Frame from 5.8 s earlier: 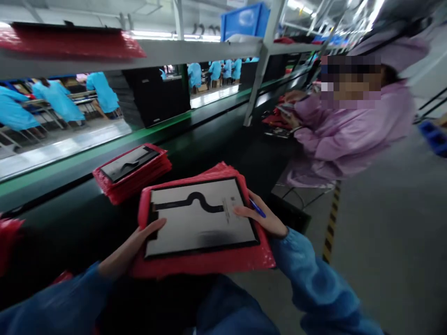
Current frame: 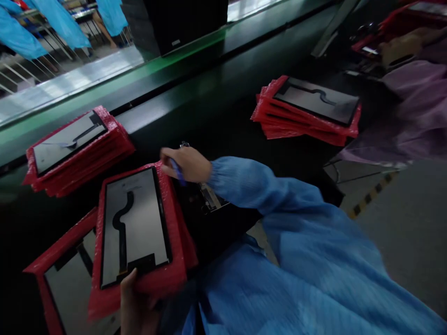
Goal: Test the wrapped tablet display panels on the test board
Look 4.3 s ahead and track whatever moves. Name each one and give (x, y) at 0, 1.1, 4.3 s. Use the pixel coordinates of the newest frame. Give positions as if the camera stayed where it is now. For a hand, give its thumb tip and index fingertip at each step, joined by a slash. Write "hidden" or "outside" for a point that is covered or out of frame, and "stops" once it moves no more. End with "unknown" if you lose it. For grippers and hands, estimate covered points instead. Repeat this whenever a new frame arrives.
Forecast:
tablet display panel with black flex cable: (133, 225) (130, 236) (130, 236)
blue pen: (177, 171) (266, 235) hidden
right hand: (160, 175)/(161, 167) (225, 206)/(218, 200) unknown

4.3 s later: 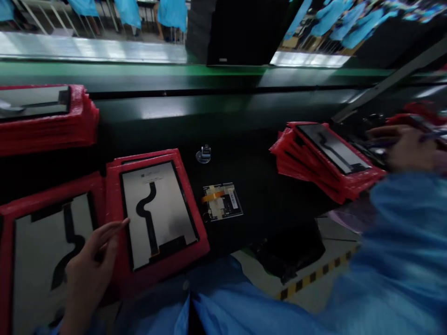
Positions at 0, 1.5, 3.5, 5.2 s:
stack of display panels in red bubble wrap: (158, 218) (152, 210) (162, 199) (162, 199)
tablet display panel with black flex cable: (158, 212) (143, 215) (151, 198) (156, 197)
blue pen: hidden (204, 231) (210, 235) (225, 191)
left hand: (116, 235)/(117, 224) (118, 293)/(106, 251) (131, 209)/(139, 201) (151, 193)/(166, 182)

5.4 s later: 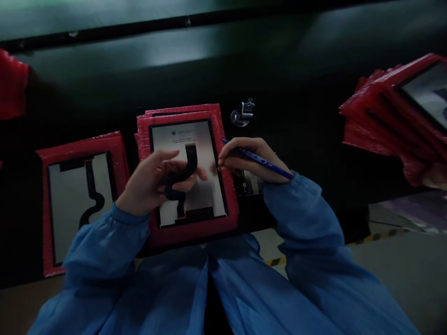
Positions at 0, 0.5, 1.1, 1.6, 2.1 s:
tablet display panel with black flex cable: (187, 171) (191, 164) stops
blue pen: (260, 160) (250, 169) stops
left hand: (184, 147)/(198, 176) (206, 164)/(205, 168) (209, 168)/(210, 171) stops
right hand: (222, 166)/(220, 157) (214, 164)/(214, 166) stops

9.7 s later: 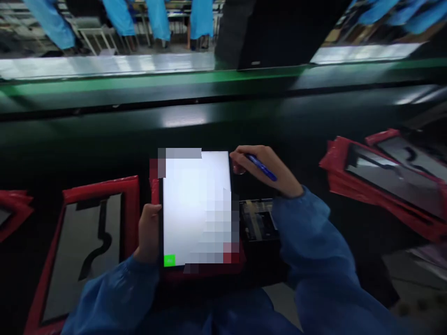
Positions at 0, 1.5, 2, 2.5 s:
tablet display panel with black flex cable: (198, 208) (206, 222) (209, 221) (212, 220)
blue pen: (258, 165) (259, 183) (248, 164) (239, 155)
clear protective film: (198, 207) (204, 207) (194, 190) (161, 191)
left hand: (163, 201)/(165, 210) (178, 213)/(179, 213) unknown
right hand: (228, 152)/(234, 165) (223, 172)/(238, 186) (221, 184)/(220, 124) (218, 145)/(211, 138)

